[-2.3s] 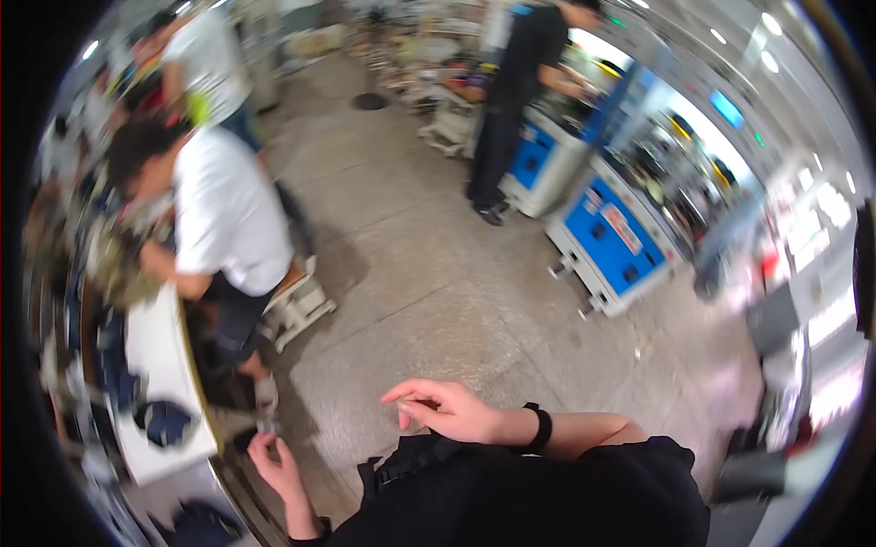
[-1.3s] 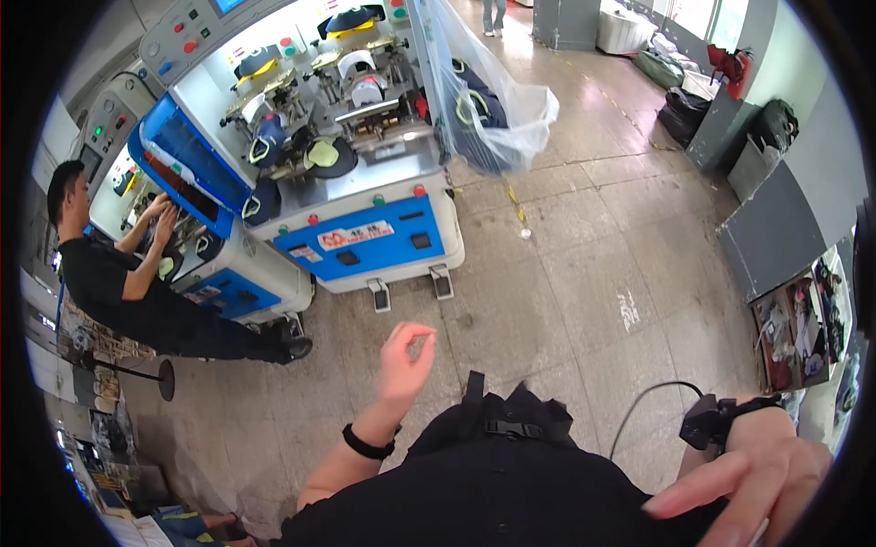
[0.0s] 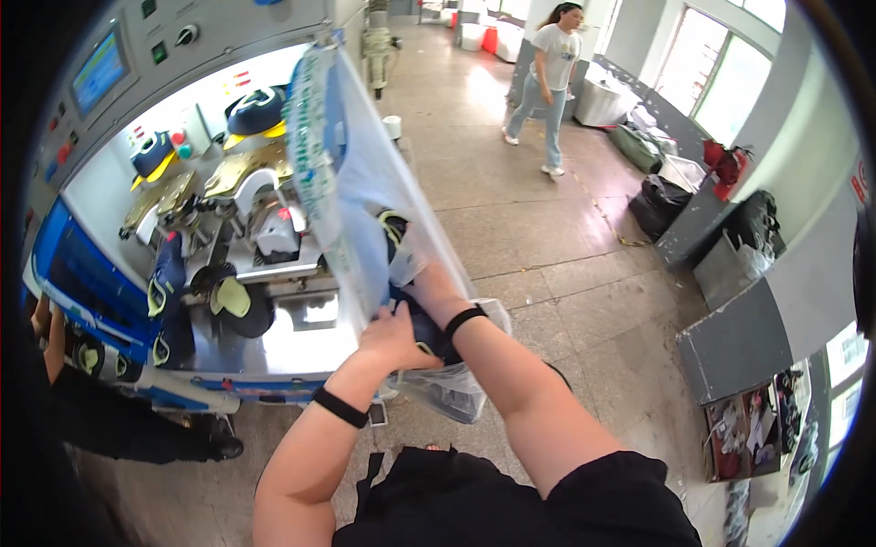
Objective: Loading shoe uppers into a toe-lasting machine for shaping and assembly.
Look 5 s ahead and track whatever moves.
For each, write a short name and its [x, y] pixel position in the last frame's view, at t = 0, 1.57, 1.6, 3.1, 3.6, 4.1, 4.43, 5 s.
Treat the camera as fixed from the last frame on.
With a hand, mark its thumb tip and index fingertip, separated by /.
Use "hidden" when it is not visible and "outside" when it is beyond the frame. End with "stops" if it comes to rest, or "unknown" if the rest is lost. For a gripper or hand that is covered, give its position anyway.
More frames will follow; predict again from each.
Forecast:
navy shoe upper with lime lining: [167, 273] [167, 273] [167, 273] [167, 273] [167, 273] [167, 273] [168, 270] [315, 350]
navy shoe upper with lime lining: hidden hidden hidden [203, 302] [205, 308] [204, 302] [182, 304] [182, 304]
stack of navy shoe uppers: [418, 308] [462, 255] [497, 263] [299, 314] [299, 328] [222, 311] [222, 311] [280, 316]
left hand: [439, 367]/[396, 305] [466, 353]/[457, 322] [467, 359]/[459, 330] [234, 328]/[219, 295] [246, 364]/[217, 319] [248, 356]/[245, 335] [224, 355]/[224, 345] [319, 368]/[332, 346]
right hand: [408, 282]/[409, 243] [496, 288]/[509, 253] [504, 297]/[519, 263] [312, 328]/[318, 328] [300, 362]/[319, 367] [200, 340]/[198, 331] [158, 317]/[164, 302] [307, 406]/[318, 419]

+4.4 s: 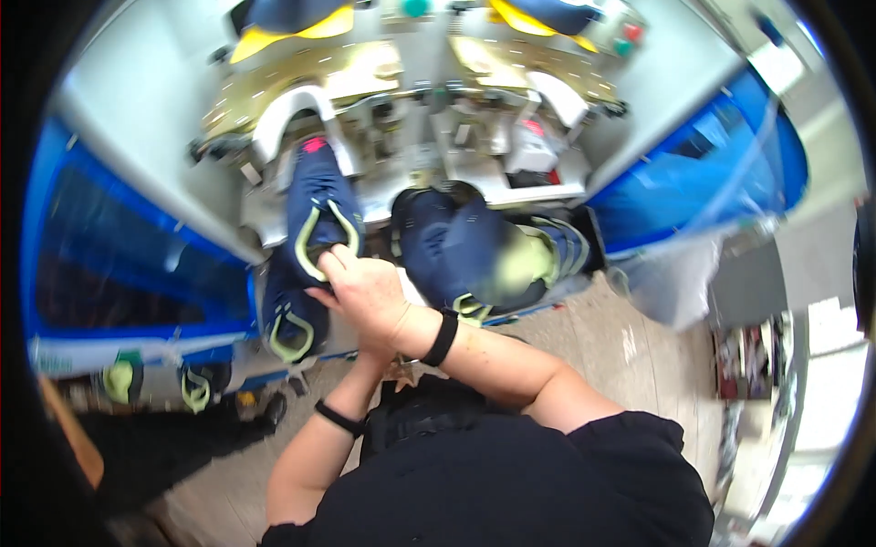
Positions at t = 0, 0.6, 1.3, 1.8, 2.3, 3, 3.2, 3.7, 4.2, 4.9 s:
navy shoe upper with lime lining: [322, 208] [657, 284] [573, 257] [556, 245] [555, 248] stops
navy shoe upper with lime lining: [290, 14] [290, 14] [290, 14] [290, 14] [272, 36] [306, 200] [303, 201] [299, 205] [307, 203] [312, 215]
navy shoe upper with lime lining: [452, 257] [452, 257] [452, 257] [452, 257] [452, 257] [452, 257] [452, 257] [452, 257] [452, 257] [404, 286]
stack of navy shoe uppers: [537, 260] [549, 251] [477, 246] [490, 252] [469, 261] stops
left hand: [405, 313]/[394, 299] [572, 298]/[586, 275] [515, 272]/[526, 257] [481, 312]/[482, 295] [316, 309]/[330, 302] [289, 264]/[315, 251] [289, 264]/[313, 254] [286, 267]/[311, 257] [296, 272]/[321, 271] [297, 274]/[318, 271]
right hand: [322, 293]/[335, 265] [664, 333]/[663, 341] [578, 312]/[590, 305] [560, 269]/[575, 241] [263, 67]/[289, 36] [295, 278]/[280, 224] [291, 272]/[283, 227] [288, 283]/[283, 224] unknown

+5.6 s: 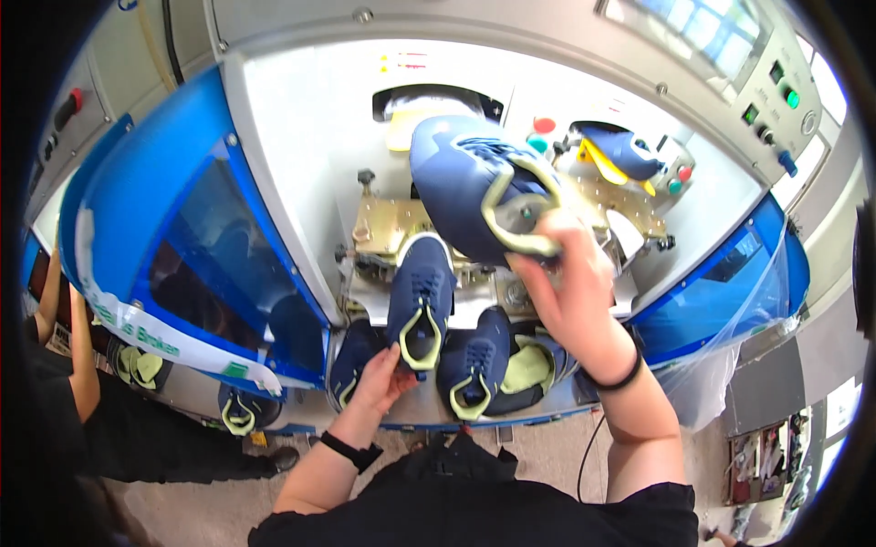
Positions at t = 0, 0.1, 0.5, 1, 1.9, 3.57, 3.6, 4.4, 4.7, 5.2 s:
navy shoe upper with lime lining: [623, 150] [623, 150] [623, 150] [623, 150] [607, 296] [604, 285] [604, 285] [594, 295] stops
navy shoe upper with lime lining: [479, 189] [455, 142] [437, 118] stops
left hand: [394, 344]/[408, 349] [390, 346]/[407, 348] [390, 348]/[405, 346] [373, 354]/[401, 356] [590, 329]/[594, 326] [585, 330]/[585, 327] [585, 330]/[585, 326] [572, 330]/[580, 331] [568, 330]/[567, 329] [466, 436]/[470, 433]
right hand: [514, 259]/[547, 233] [470, 183]/[498, 165] [484, 159]/[524, 136] [585, 166]/[605, 157] [616, 348]/[628, 317] [603, 326]/[607, 295] [603, 326]/[607, 295] [586, 320]/[592, 282] [583, 320]/[591, 280] [479, 428]/[471, 405]

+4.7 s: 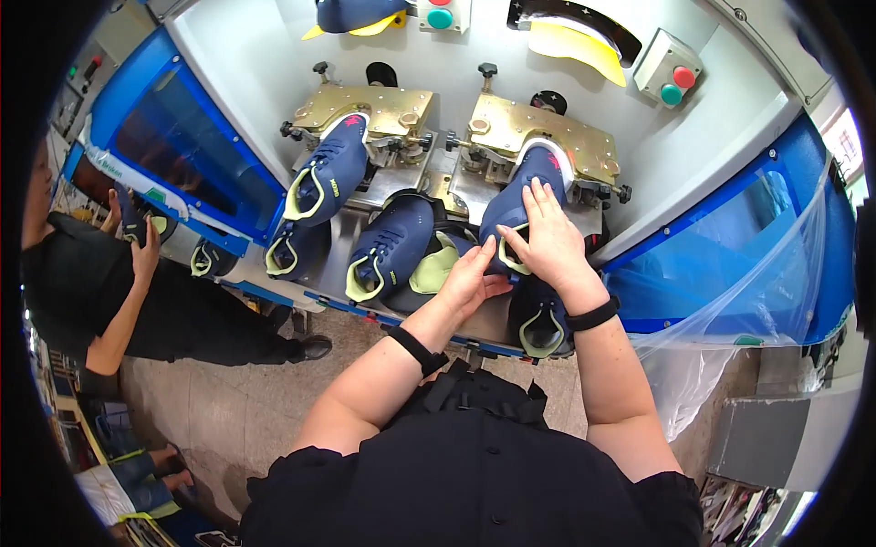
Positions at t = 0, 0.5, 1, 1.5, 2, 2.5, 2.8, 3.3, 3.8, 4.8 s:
navy shoe upper with lime lining: [390, 248] [399, 246] [579, 62] [584, 38] stops
stack of navy shoe uppers: [438, 269] [438, 269] [438, 269] [438, 269] [438, 269] [438, 269] [442, 269] [425, 274] [369, 295] [397, 274]
left hand: [489, 238]/[502, 242] [370, 325]/[377, 325] [380, 315]/[386, 319] [384, 306]/[392, 314] [424, 321]/[430, 327] [406, 321]/[408, 319] [477, 273]/[461, 262] [458, 334]/[453, 291] [408, 337]/[394, 320] [440, 297]/[429, 282]
right hand: [503, 228]/[533, 186] [371, 317]/[373, 290] [580, 98]/[612, 80] [628, 107]/[662, 91] [501, 299]/[502, 298] [487, 383]/[483, 375] [495, 287]/[518, 260] [489, 264]/[505, 265] [462, 261]/[459, 263] [487, 292]/[491, 296]

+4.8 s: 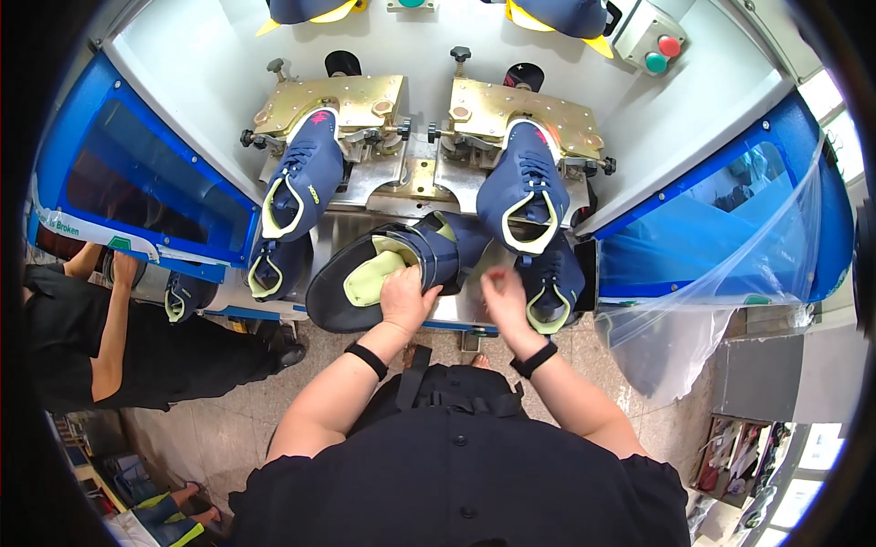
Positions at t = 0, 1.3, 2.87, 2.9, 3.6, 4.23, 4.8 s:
stack of navy shoe uppers: [390, 273] [434, 261] [408, 262] [408, 262] [409, 265] [411, 265] [367, 281]
left hand: [438, 289]/[424, 276] [298, 274]/[264, 265] [405, 292]/[394, 260] [405, 293]/[391, 259] [399, 311]/[386, 266] [395, 303]/[388, 266] [285, 241]/[283, 245]
right hand: [484, 276]/[488, 279] [495, 320]/[497, 310] [460, 278]/[463, 285] [460, 280]/[462, 287] [486, 351]/[499, 319] stops

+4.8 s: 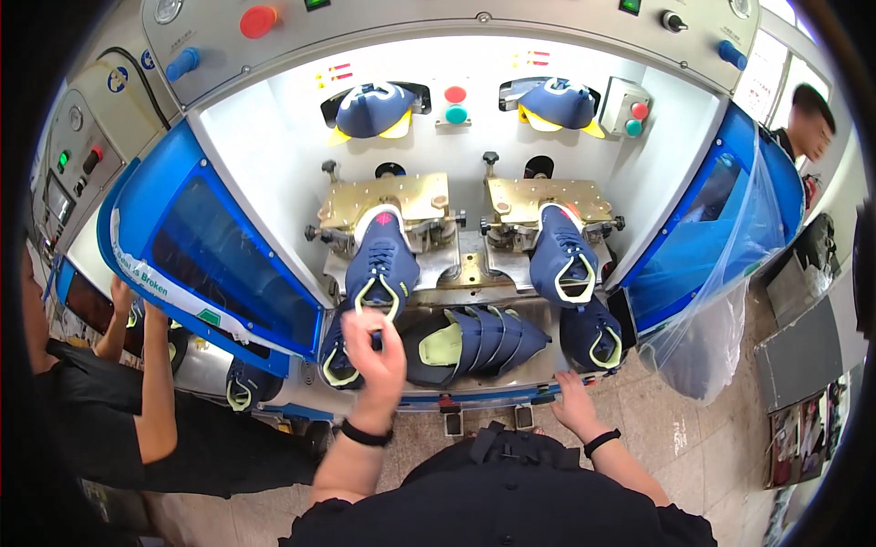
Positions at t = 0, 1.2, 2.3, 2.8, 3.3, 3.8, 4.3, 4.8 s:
navy shoe upper with lime lining: [382, 263] [399, 339] [433, 328] [421, 308] [457, 282] stops
navy shoe upper with lime lining: [372, 108] [312, 282] [351, 290] [365, 265] [380, 262] stops
left hand: [384, 320]/[384, 323] [319, 336]/[294, 323] [355, 347]/[336, 346] [373, 315]/[358, 303] [383, 313]/[365, 301] [357, 293]/[370, 301] [358, 294]/[370, 302] [360, 300]/[374, 312]
right hand: [555, 405]/[559, 375] [425, 358]/[391, 341] [449, 357]/[410, 333] [441, 316]/[429, 300] [401, 291]/[425, 254] [379, 288]/[391, 247] [365, 283]/[373, 255] [364, 287]/[377, 258]

